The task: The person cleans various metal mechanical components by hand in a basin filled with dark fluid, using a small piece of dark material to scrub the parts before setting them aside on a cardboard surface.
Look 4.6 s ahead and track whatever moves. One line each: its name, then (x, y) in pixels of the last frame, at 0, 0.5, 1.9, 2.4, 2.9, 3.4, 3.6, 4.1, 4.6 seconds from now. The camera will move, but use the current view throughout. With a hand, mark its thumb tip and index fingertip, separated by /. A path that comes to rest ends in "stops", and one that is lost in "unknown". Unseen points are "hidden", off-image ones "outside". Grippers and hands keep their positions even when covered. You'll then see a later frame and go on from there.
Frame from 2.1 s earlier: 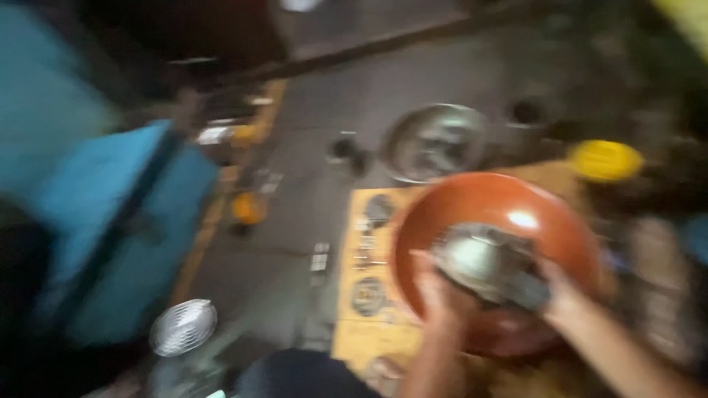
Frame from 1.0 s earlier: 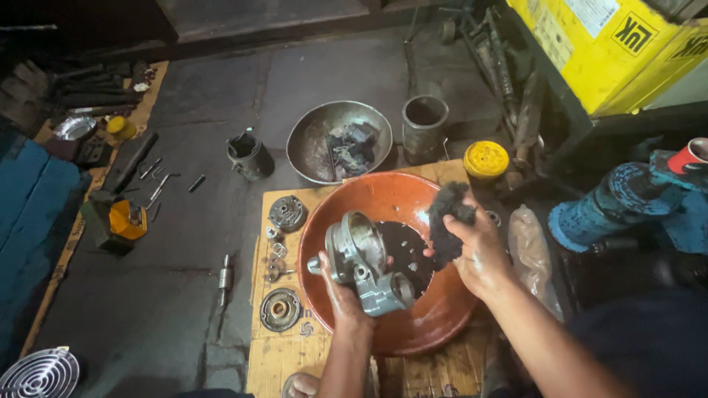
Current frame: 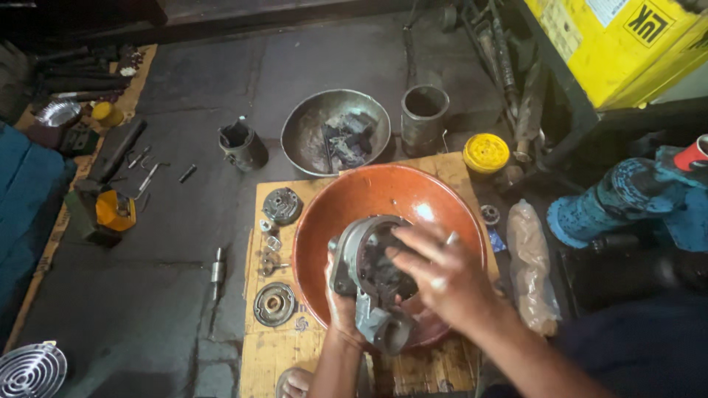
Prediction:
cast metal starter motor housing: (367, 276) (356, 280) (379, 290) (358, 277) (356, 261) (346, 259) (345, 257) (342, 263) (340, 261)
dark scrubbing rag: (389, 265) (441, 228) (402, 299) (423, 271) (408, 304) (395, 332) (395, 320) (390, 329) (410, 308)
left hand: (325, 255)/(374, 249) (315, 267)/(373, 271) (339, 265)/(371, 258) (322, 262)/(371, 251) (319, 247)/(350, 242) (309, 257)/(336, 245) (304, 255)/(329, 244) (310, 260)/(334, 253) (297, 259)/(326, 239)
right hand: (424, 267)/(403, 253) (457, 245)/(449, 211) (421, 320)/(394, 307) (457, 281)/(451, 252) (413, 340)/(385, 311) (400, 322)/(390, 304) (391, 307)/(400, 292) (408, 324)/(388, 310) (432, 299)/(416, 287)

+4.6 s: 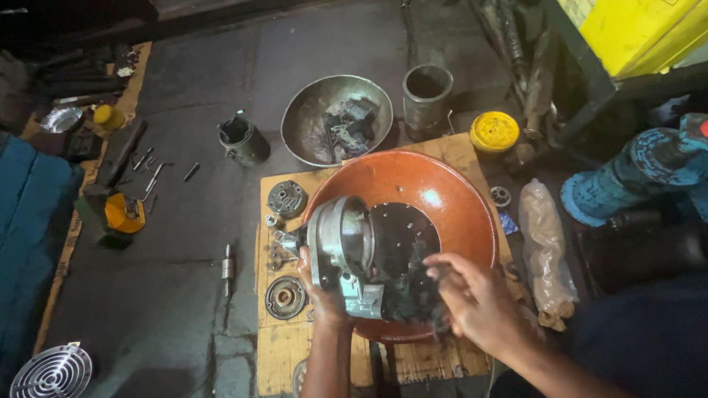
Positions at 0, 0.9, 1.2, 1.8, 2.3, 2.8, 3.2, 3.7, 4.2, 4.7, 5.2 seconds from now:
cast metal starter motor housing: (342, 252) (331, 253) (338, 258) (351, 267) (373, 284) (373, 290) (378, 279) (387, 268) (366, 265) (354, 259) (388, 278)
dark scrubbing rag: (416, 298) (410, 305) (468, 259) (449, 253) (383, 274) (377, 277) (390, 269) hidden hidden hidden (400, 262)
left hand: (297, 253)/(326, 230) (291, 266)/(322, 249) (317, 250)/(365, 239) (333, 258)/(389, 257) (332, 256)/(377, 245) (335, 259)/(369, 249) (342, 253)/(378, 247) (341, 249)/(378, 250) (322, 260)/(361, 242) (314, 263)/(359, 243) (358, 251)/(377, 240)
right hand: (438, 289)/(422, 277) (428, 289)/(423, 295) (494, 238)/(451, 245) (474, 267)/(448, 222) (399, 273)/(390, 231) (396, 296)/(376, 252) (392, 290)/(384, 255) (397, 387)/(400, 322) (397, 371)/(385, 289) (390, 369)/(391, 321) (424, 287)/(415, 263)

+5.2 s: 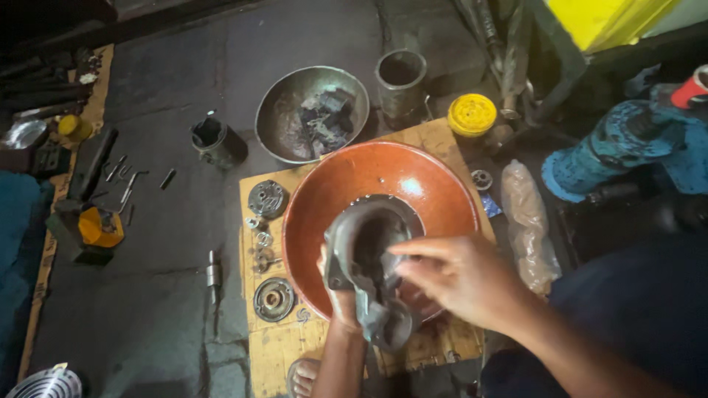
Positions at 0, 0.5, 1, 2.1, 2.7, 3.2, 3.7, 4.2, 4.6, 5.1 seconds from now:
cast metal starter motor housing: (368, 271) (375, 278) (360, 273) (367, 269) (376, 255) (368, 249) (370, 248) (228, 307) (222, 362) (277, 339)
dark scrubbing rag: (374, 254) (388, 268) (451, 218) (454, 220) (451, 232) (398, 240) (420, 237) (405, 289) (404, 281) (401, 275)
left hand: (336, 247)/(355, 233) (333, 251)/(364, 237) (325, 266)/(375, 252) (320, 253)/(372, 243) (366, 256)/(353, 243) (382, 256)/(351, 237) (384, 247)/(341, 231) (245, 292)/(196, 315) (237, 344)/(192, 370) (293, 355)/(256, 330)
right hand: (398, 277)/(389, 254) (401, 287)/(387, 268) (496, 201)/(461, 189) (471, 198)/(454, 191) (461, 202)/(445, 205) (419, 251)/(409, 220) (416, 260)/(414, 239) (420, 300)/(395, 271) (420, 295)/(401, 265) (415, 288)/(399, 259)

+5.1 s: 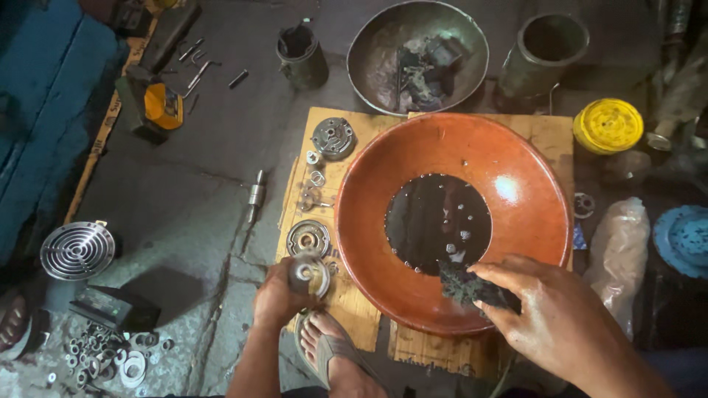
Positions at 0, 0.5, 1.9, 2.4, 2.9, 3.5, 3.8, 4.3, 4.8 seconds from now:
cast metal starter motor housing: (306, 279) (323, 294) stops
dark scrubbing rag: (473, 286) (479, 288) (510, 271) (580, 302) (565, 315) (596, 288) (519, 289) (526, 218) (480, 262)
round metal end cover with brass bushing: (308, 240) (308, 240) (396, 175) (550, 202) (476, 261) (540, 227) (475, 244) (483, 258) (464, 294)
left hand: (317, 300)/(289, 261) (307, 292)/(308, 245) (386, 181)/(366, 154) (511, 193)/(467, 152) (468, 243)/(435, 204) (418, 189)/(434, 201) (394, 191)/(487, 193) (424, 195)/(497, 185) (462, 218)/(506, 252)
right hand: (485, 308)/(477, 268) (493, 311)/(485, 270) (503, 282)/(527, 253) (563, 318)/(585, 281) (553, 327)/(557, 274) (600, 242)/(579, 233) (519, 257)/(513, 248) (521, 248)/(533, 201) (488, 303)/(476, 293)

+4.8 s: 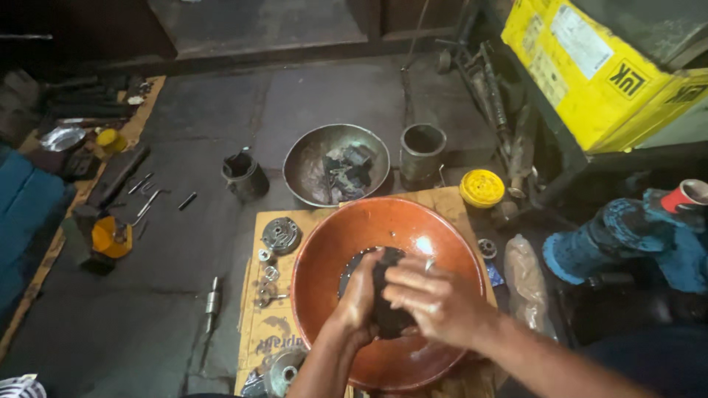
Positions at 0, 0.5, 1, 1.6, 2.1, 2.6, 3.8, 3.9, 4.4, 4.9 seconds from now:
dark scrubbing rag: (389, 269) (403, 249) (386, 273) (401, 282) (440, 225) hidden (394, 275) (399, 271) (406, 254) (423, 256)
round metal end cover with brass bushing: (387, 296) (386, 261) (394, 300) (385, 256) (384, 255) (385, 256) (376, 253) (375, 252) (391, 265) (397, 280)
left hand: (375, 249)/(409, 265) (362, 242)/(389, 225) (377, 246)/(413, 257) (369, 256)/(372, 217) (338, 227)/(388, 212) (347, 233)/(395, 225) (312, 239)/(368, 209) (310, 240)/(367, 210) (326, 239)/(398, 225) (345, 252)/(402, 249)
right hand: (403, 297)/(391, 289) (412, 266)/(412, 256) (421, 292)/(387, 276) (401, 274)/(401, 278) (467, 223)/(444, 215) (404, 278)/(393, 264) (406, 290)/(407, 277) (409, 286)/(411, 272) (411, 261)/(404, 235) (412, 252)/(407, 237)

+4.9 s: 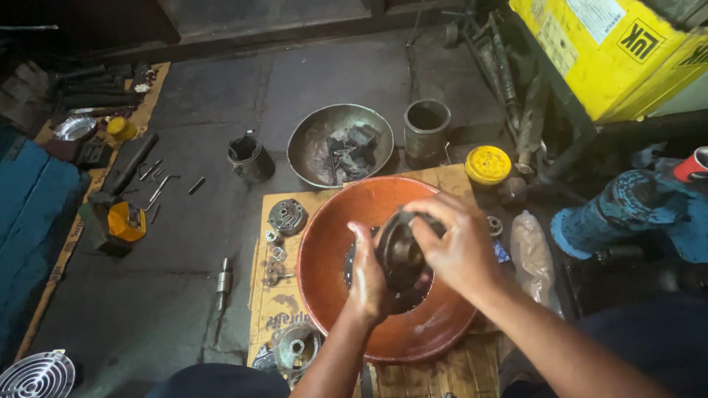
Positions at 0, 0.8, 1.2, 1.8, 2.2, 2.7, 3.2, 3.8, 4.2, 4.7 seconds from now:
dark scrubbing rag: (428, 226) hidden hidden (429, 223) (457, 233) (441, 223) (397, 218) (401, 259) (410, 285) (408, 233)
round metal end cover with brass bushing: (403, 252) (395, 266) (399, 259) (400, 254) (363, 235) (376, 244) (366, 227) (372, 232) (372, 228) (378, 230)
left hand: (349, 224)/(408, 220) (351, 221)/(414, 231) (354, 217)/(414, 229) (341, 218)/(404, 219) (288, 210)/(369, 186) (302, 210)/(385, 192) (304, 211)/(361, 187) (330, 214)/(364, 191) (343, 226)/(357, 193) (343, 218)/(369, 195)
right hand: (416, 222)/(411, 206) (412, 253)/(391, 246) (416, 243)/(395, 233) (422, 224)/(415, 212) (437, 217)/(427, 203) (445, 203)/(428, 183) (396, 234)/(403, 229) (393, 255)/(397, 244) (390, 263)/(393, 257) (403, 238)/(402, 225)

